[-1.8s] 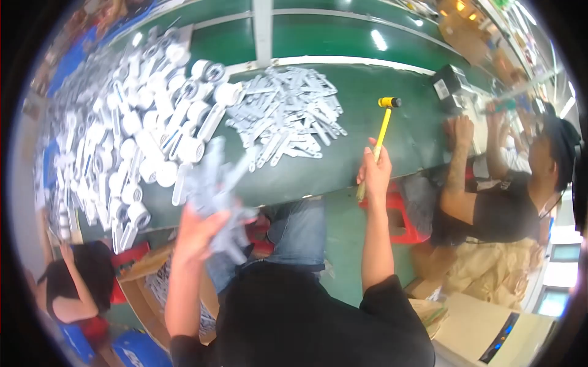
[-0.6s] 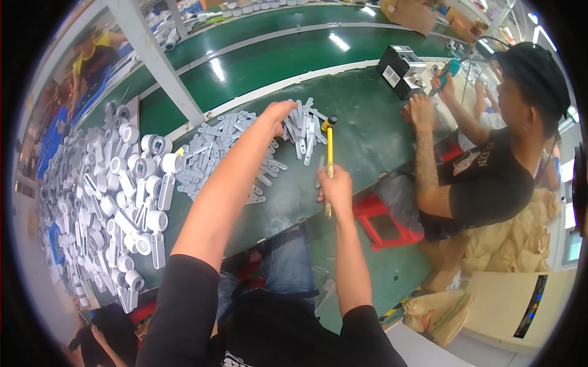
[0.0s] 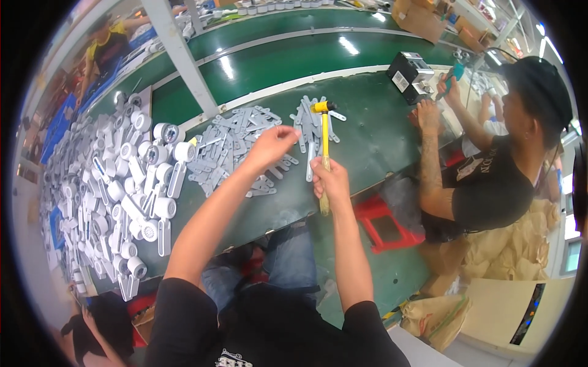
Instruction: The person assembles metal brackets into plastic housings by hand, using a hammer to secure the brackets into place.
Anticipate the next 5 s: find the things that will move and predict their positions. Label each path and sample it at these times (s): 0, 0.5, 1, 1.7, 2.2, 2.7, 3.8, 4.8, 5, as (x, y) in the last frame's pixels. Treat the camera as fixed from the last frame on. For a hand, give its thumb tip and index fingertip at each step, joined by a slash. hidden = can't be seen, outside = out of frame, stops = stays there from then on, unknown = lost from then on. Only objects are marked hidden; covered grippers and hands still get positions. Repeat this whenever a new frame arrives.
yellow-handled mallet: (325, 145) (291, 181) (278, 179) (281, 187) (301, 203) (251, 200) (245, 201) (260, 244) (258, 242)
white plastic fan housing: (164, 222) (164, 222) (160, 218) (188, 223) (216, 230) (216, 231) (215, 227) stops
gray metal bracket: (311, 163) (267, 210) (255, 206) (255, 213) (269, 239) (232, 227) stops
left hand: (297, 132)/(291, 134) (256, 214)/(264, 207) (157, 214)/(152, 205) (186, 242)/(189, 235) (233, 255)/(230, 246) (220, 237)/(213, 219) (222, 233)/(226, 226) stops
right hand: (310, 161)/(310, 163) (277, 203)/(278, 203) (267, 203)/(271, 207) (269, 211)/(271, 214) (285, 231)/(287, 234) (244, 226)/(247, 223) (238, 221)/(242, 219) (273, 272)/(272, 246) (269, 271)/(270, 247)

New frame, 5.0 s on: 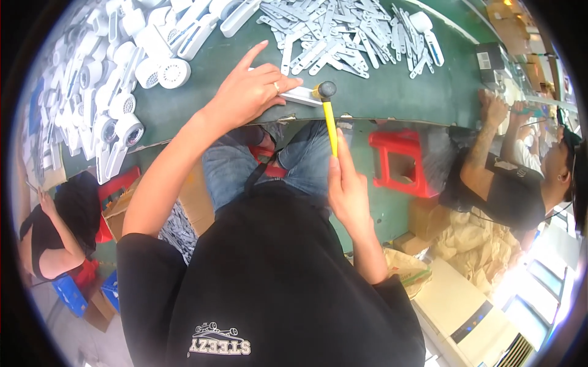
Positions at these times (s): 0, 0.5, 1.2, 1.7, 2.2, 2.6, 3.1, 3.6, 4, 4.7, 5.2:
yellow-handled mallet: (331, 127) (308, 105) (284, 99) (301, 96) (354, 77) (378, 72) (375, 90) (447, 78) (461, 52) (375, 81) (373, 81)
white plastic fan housing: (285, 90) (256, 69) (254, 75) (255, 73) (242, 58) hidden outside hidden hidden hidden hidden
gray metal bracket: (300, 95) (245, 83) (245, 87) (243, 87) hidden hidden hidden hidden hidden hidden hidden
white plastic fan housing: (427, 35) (427, 35) (427, 35) (427, 35) (427, 35) (427, 35) (427, 35) (427, 35) (434, 35) (263, 100) (266, 99)
left hand: (283, 101)/(298, 90) (239, 102)/(238, 81) (240, 104)/(233, 83) (240, 102)/(216, 80) (207, 89)/(205, 76) unknown
right hand: (334, 166)/(342, 138) (318, 149)/(320, 119) (293, 145)/(293, 106) (307, 138)/(309, 104) (349, 110)/(350, 88) (364, 92)/(366, 78) (367, 106)/(367, 98) (422, 84)/(427, 82) (439, 54)/(442, 54) (350, 96)/(348, 92) (350, 91)/(347, 85)

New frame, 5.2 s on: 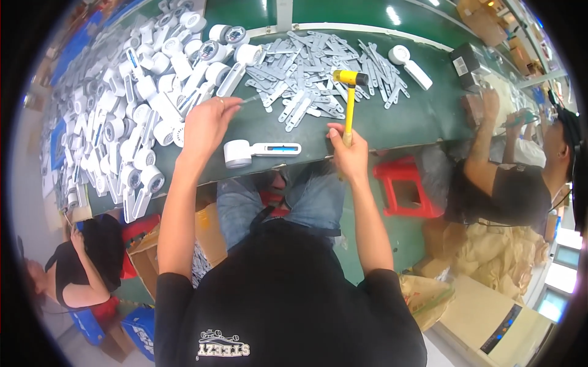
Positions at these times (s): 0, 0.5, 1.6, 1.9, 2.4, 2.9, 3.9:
yellow-handled mallet: (349, 117) (343, 118) (337, 126) (305, 127) (310, 126) (302, 132) (310, 164)
white plastic fan housing: (258, 150) (259, 151) (263, 145) (261, 144) (269, 145) (268, 149) (264, 141)
gray metal bracket: (244, 101) (296, 138) (294, 143) (277, 144) (279, 145) (282, 149) (277, 141)
left hand: (234, 112)/(235, 105) (262, 155)/(262, 126) (271, 160)/(267, 124) (267, 153)/(261, 129) (268, 152)/(264, 143) (269, 155)/(276, 144) (265, 147)/(274, 138)
right hand: (330, 130)/(328, 126) (312, 142)/(310, 141) (312, 148)/(309, 143) (292, 148)/(290, 143) (292, 146)/(290, 144) (287, 153)/(291, 139) (324, 194)/(323, 169)

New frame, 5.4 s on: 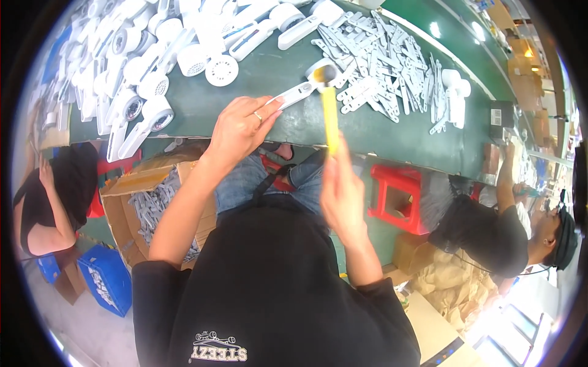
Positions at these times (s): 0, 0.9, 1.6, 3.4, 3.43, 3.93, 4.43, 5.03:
yellow-handled mallet: (331, 119) (300, 130) (391, 102) (468, 124) (468, 119) (492, 135) (371, 109) (411, 110)
white plastic fan housing: (305, 89) (305, 89) (282, 16) hidden hidden hidden hidden hidden
white plastic fan housing: (462, 101) (462, 101) (462, 101) (462, 101) (462, 101) (480, 108) (304, 113) (293, 113)
left hand: (273, 116)/(280, 101) (276, 114)/(260, 81) (238, 44)/(240, 29) (84, 35)/(85, 25) (77, 55)/(80, 43) (226, 141)/(224, 117) (309, 125)/(309, 111) (321, 77)/(319, 73)
right hand: (332, 163)/(341, 133) (315, 172)/(322, 140) (381, 128)/(384, 113) (445, 127)/(452, 130) (446, 123)/(450, 124) (473, 131)/(468, 136) (355, 132)/(353, 124) (392, 122)/(391, 117)

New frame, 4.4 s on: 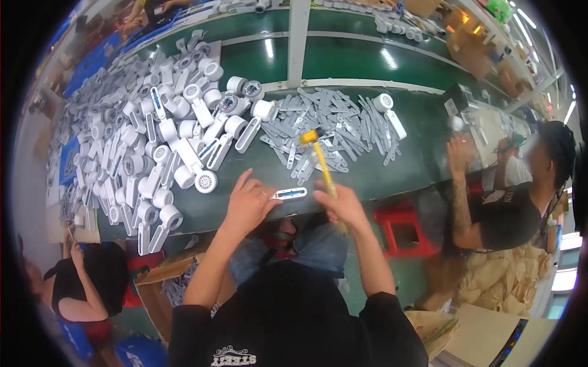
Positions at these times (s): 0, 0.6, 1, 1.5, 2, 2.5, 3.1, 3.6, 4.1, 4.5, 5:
yellow-handled mallet: (325, 172) (361, 155) (330, 159) (309, 164) (306, 170) (317, 180) (318, 214) (322, 207) (292, 191) (279, 193) (288, 190)
white plastic fan housing: (276, 195) (269, 197) (280, 194) (270, 193) (277, 193) (277, 190) (279, 187) (270, 177) stops
gray metal bracket: hidden (283, 153) (297, 189) (285, 192) (289, 192) (290, 194) (290, 191) (263, 194) (255, 184) stops
left hand: (279, 203)/(276, 193) (279, 163)/(277, 160) (279, 197)/(281, 186) (274, 203)/(272, 178) (276, 201)/(275, 193) (277, 199)/(288, 193) (278, 196)/(286, 190) (253, 192)/(269, 185) (250, 201)/(250, 191) stops
right hand: (318, 195)/(318, 189) (349, 174)/(348, 169) (314, 185)/(313, 183) (300, 191)/(302, 191) (298, 194)/(298, 188) (316, 206)/(319, 192) (327, 245)/(329, 223) (328, 235)/(328, 215) (299, 222)/(296, 199) (294, 217)/(292, 195) (300, 223)/(299, 199)

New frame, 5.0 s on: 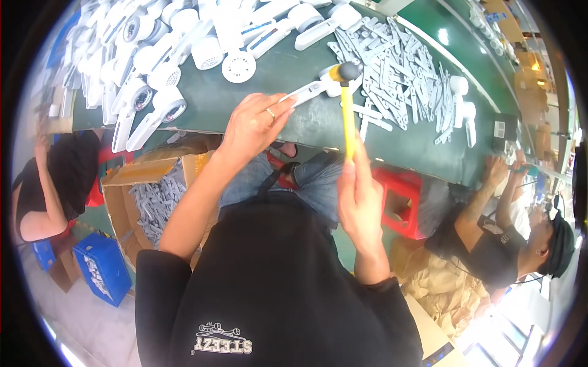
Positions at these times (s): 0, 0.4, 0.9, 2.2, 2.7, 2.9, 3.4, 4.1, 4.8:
yellow-handled mallet: (348, 119) (322, 127) (437, 122) (350, 121) (351, 111) (340, 101) (422, 144) (395, 112) (332, 82)
white plastic fan housing: (317, 88) (313, 91) (311, 88) (86, 18) hidden hidden hidden hidden hidden
white plastic fan housing: (469, 122) (469, 122) (469, 122) (311, 115) (312, 105) (299, 105) stops
gray metal bracket: hidden hidden hidden hidden hidden hidden (360, 111) (354, 123) (320, 109)
left hand: (288, 113)/(295, 98) (288, 114)/(269, 75) (281, 111)/(284, 89) (89, 19)/(86, 20) unknown
right hand: (348, 165)/(356, 135) (329, 164)/(332, 135) (420, 143)/(442, 134) (327, 144)/(342, 134) (331, 137)/(335, 140) (332, 127)/(332, 133) (399, 153)/(399, 144) (368, 130)/(363, 126) (329, 113)/(333, 108)

